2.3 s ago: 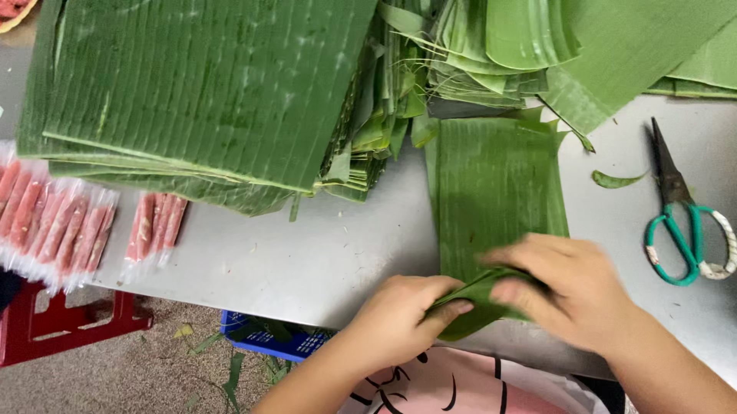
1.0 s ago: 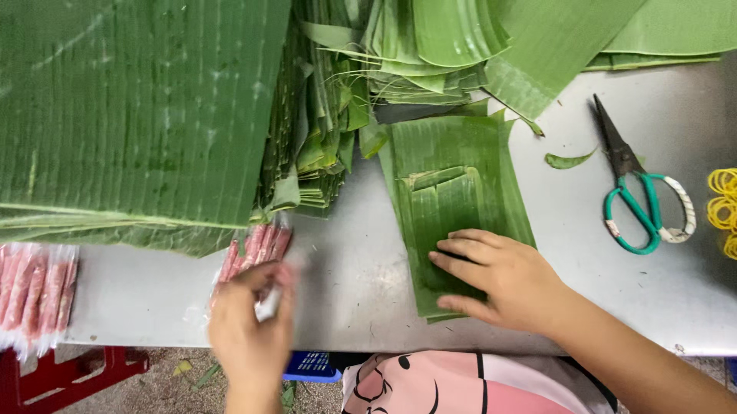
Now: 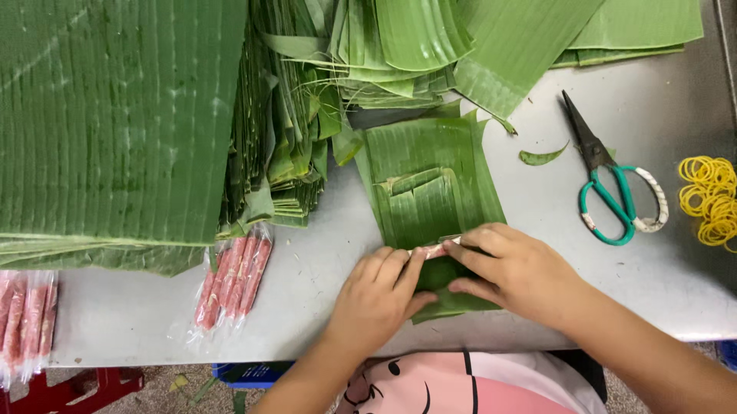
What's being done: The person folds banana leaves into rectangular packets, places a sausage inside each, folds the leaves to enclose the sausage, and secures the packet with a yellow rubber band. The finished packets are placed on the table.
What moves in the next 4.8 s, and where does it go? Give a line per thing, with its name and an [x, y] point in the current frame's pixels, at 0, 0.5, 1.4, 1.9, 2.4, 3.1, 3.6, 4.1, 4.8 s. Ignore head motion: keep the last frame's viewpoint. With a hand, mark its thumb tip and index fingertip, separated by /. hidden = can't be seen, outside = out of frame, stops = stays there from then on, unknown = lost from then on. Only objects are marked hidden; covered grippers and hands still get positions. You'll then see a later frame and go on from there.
banana leaf packet: [424, 219] [426, 212] [420, 194] [440, 245] [437, 239] [428, 207] [424, 210] [421, 211] [458, 281]
left hand: [427, 292]/[416, 256] [421, 256]/[416, 230] [441, 323]/[439, 300] [424, 258]/[424, 233] [426, 248]/[416, 229] [413, 224]/[410, 202] [407, 221]/[401, 201] [423, 224]/[400, 179] [454, 332]/[431, 210]
right hand: [457, 284]/[450, 250] [456, 255]/[447, 234] [442, 214]/[428, 186] [459, 252]/[458, 234] [452, 253]/[451, 228] [451, 218]/[441, 190] [449, 222]/[437, 196] [449, 226]/[437, 185] [468, 328]/[458, 231]

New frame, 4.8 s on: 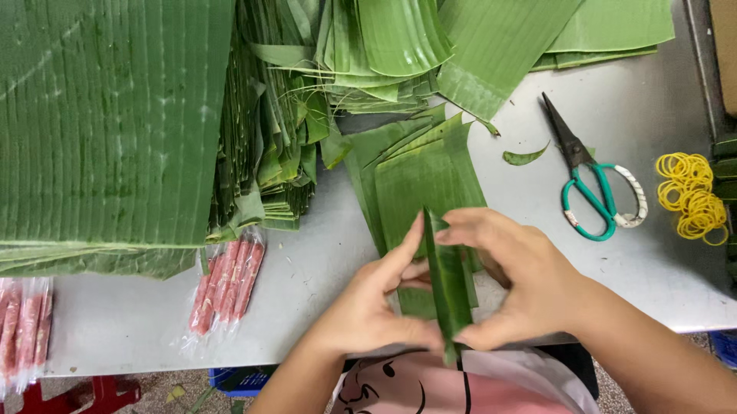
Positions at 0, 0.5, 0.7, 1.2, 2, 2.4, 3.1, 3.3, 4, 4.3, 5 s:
banana leaf packet: [447, 282] [440, 317] [458, 316] [469, 318] [486, 321] [485, 295] [443, 289] [425, 317] [417, 258] [406, 273] [423, 255]
yellow rubber band: hidden hidden hidden hidden hidden hidden [466, 260] [471, 252] [466, 246] [464, 243] [424, 254]
left hand: [443, 331]/[420, 212] [442, 329]/[443, 241] [435, 329]/[464, 247] [438, 335]/[477, 305] [490, 349]/[466, 259] [492, 339]/[463, 243] [440, 356]/[452, 230] [423, 378]/[443, 241] [413, 290]/[426, 214] [452, 288]/[365, 228] [458, 294]/[390, 205]
right hand: [457, 328]/[446, 233] [448, 344]/[422, 286] [450, 323]/[437, 309] [445, 338]/[440, 303] [485, 277]/[473, 267] [660, 176]/[672, 166] [472, 262]/[472, 262] [487, 226]/[491, 248] [445, 314]/[453, 305] [492, 260]/[452, 220] [482, 271]/[435, 259]

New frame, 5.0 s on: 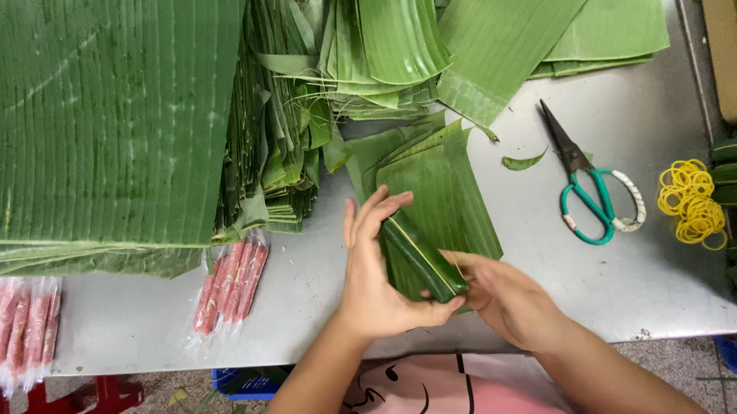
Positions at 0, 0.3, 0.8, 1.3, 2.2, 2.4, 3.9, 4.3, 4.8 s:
banana leaf packet: [423, 255] [420, 274] [443, 299] [334, 247] [309, 238] stops
yellow rubber band: [424, 255] [418, 276] [465, 311] [409, 285] [310, 238] stops
banana leaf wrapper: [504, 55] [504, 55] [504, 55] [504, 55] [435, 200] [491, 219] [421, 296] [429, 226] [425, 224]
left hand: [457, 294]/[389, 206] [460, 315]/[392, 214] [442, 355]/[444, 237] [346, 292]/[323, 215] [418, 242]/[436, 237] [354, 208]/[370, 198] [413, 308]/[407, 288] [216, 280]/[210, 275] [216, 296]/[206, 288]
right hand: [482, 272]/[436, 260] [468, 295]/[436, 286] [464, 283]/[444, 254] [496, 79]/[560, 27] [488, 270]/[465, 250] [505, 301]/[479, 275] [435, 297]/[421, 273] [429, 278]/[406, 259] [416, 295]/[410, 259]

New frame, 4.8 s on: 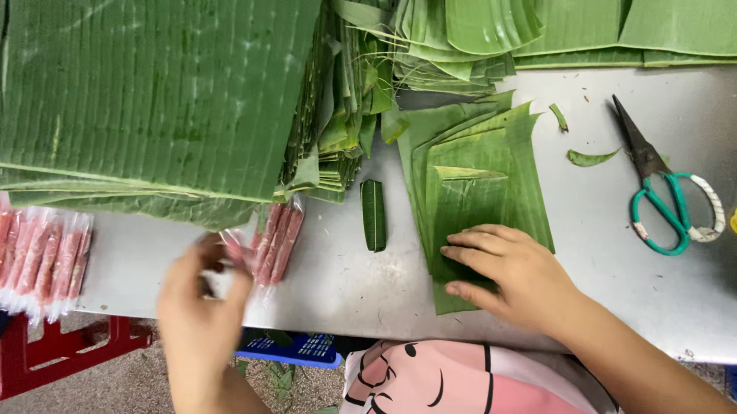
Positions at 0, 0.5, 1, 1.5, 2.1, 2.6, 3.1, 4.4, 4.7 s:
banana leaf wrapper: [470, 219] [467, 221] [467, 219] [470, 214] [469, 210] [458, 206] [472, 252] [465, 212] [466, 193]
plastic-wrapped pink sausage: [237, 253] [451, 259] [462, 253] hidden hidden hidden hidden hidden hidden
left hand: [247, 262]/[237, 252] [416, 250]/[432, 252] [452, 273]/[444, 253] [462, 252]/[458, 232] [463, 230]/[463, 211] [463, 323]/[465, 310] [466, 266]/[465, 247] [453, 222]/[453, 203] [458, 209]/[455, 173]
right hand: [451, 290]/[450, 252] [499, 271]/[488, 274] [482, 268]/[493, 259] [481, 267]/[479, 235] [485, 235]/[479, 209] [486, 227]/[475, 199] [491, 266]/[490, 245] [504, 235]/[479, 205] [480, 212]/[478, 176]

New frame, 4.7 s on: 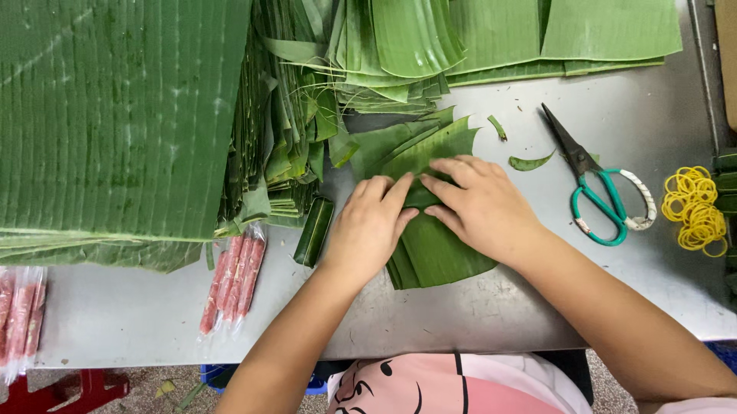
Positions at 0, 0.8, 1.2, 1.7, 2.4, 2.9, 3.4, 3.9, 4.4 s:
banana leaf wrapper: [419, 195] [437, 282] [442, 281] [454, 293] [471, 309] [481, 291] [466, 289] [433, 266] [369, 242]
yellow rubber band: hidden hidden hidden hidden hidden hidden [601, 201] [435, 252] [415, 268]
left hand: [414, 212]/[407, 178] [440, 289]/[442, 246] [445, 333]/[430, 229] [437, 320]/[463, 264] [454, 314]/[476, 263] [484, 327]/[463, 247] [473, 339]/[448, 236] [441, 319]/[413, 225] [378, 271]/[395, 214]
right hand: [433, 212]/[428, 179] [457, 323]/[446, 265] [467, 352]/[444, 264] [437, 318]/[427, 298] [485, 275]/[470, 259] [564, 230]/[560, 208] [617, 209]/[615, 206] [463, 287]/[464, 290] [449, 340]/[454, 321]

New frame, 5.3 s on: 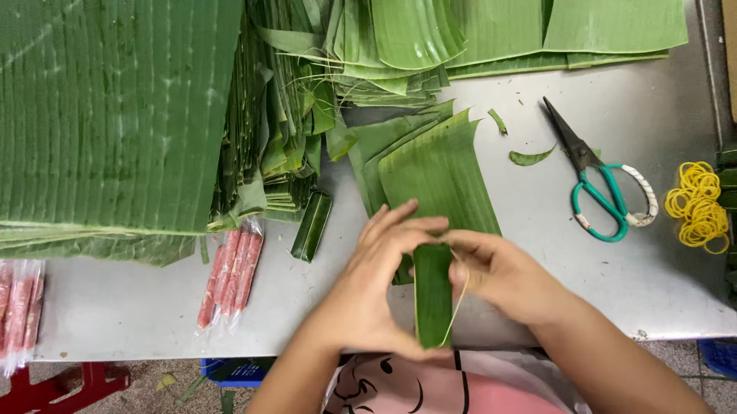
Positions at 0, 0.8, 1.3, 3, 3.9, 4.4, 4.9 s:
banana leaf wrapper: [433, 294] [335, 237] [326, 248] stops
yellow rubber band: [458, 301] hidden hidden hidden hidden [331, 243] [331, 243]
large pale banana leaf: [578, 25] [519, 11] [443, 108] [413, 37] [387, 35] stops
torn banana leaf scraps: hidden hidden hidden outside [351, 230] [293, 333] [84, 382]
dark green banana leaf: hidden [583, 16] [583, 16] [583, 16] [583, 16] [583, 16] [553, 3]
left hand: [443, 344]/[437, 238] [342, 265]/[336, 229] [385, 235]/[403, 161] outside [311, 247]/[319, 197] [258, 317]/[260, 275] [215, 405]/[236, 377]
right hand: [452, 268]/[426, 253] [522, 22]/outside [558, 182]/[568, 135] outside/[685, 256] [663, 183]/[629, 216] [477, 50]/[474, 5] [580, 20]/[587, 9]

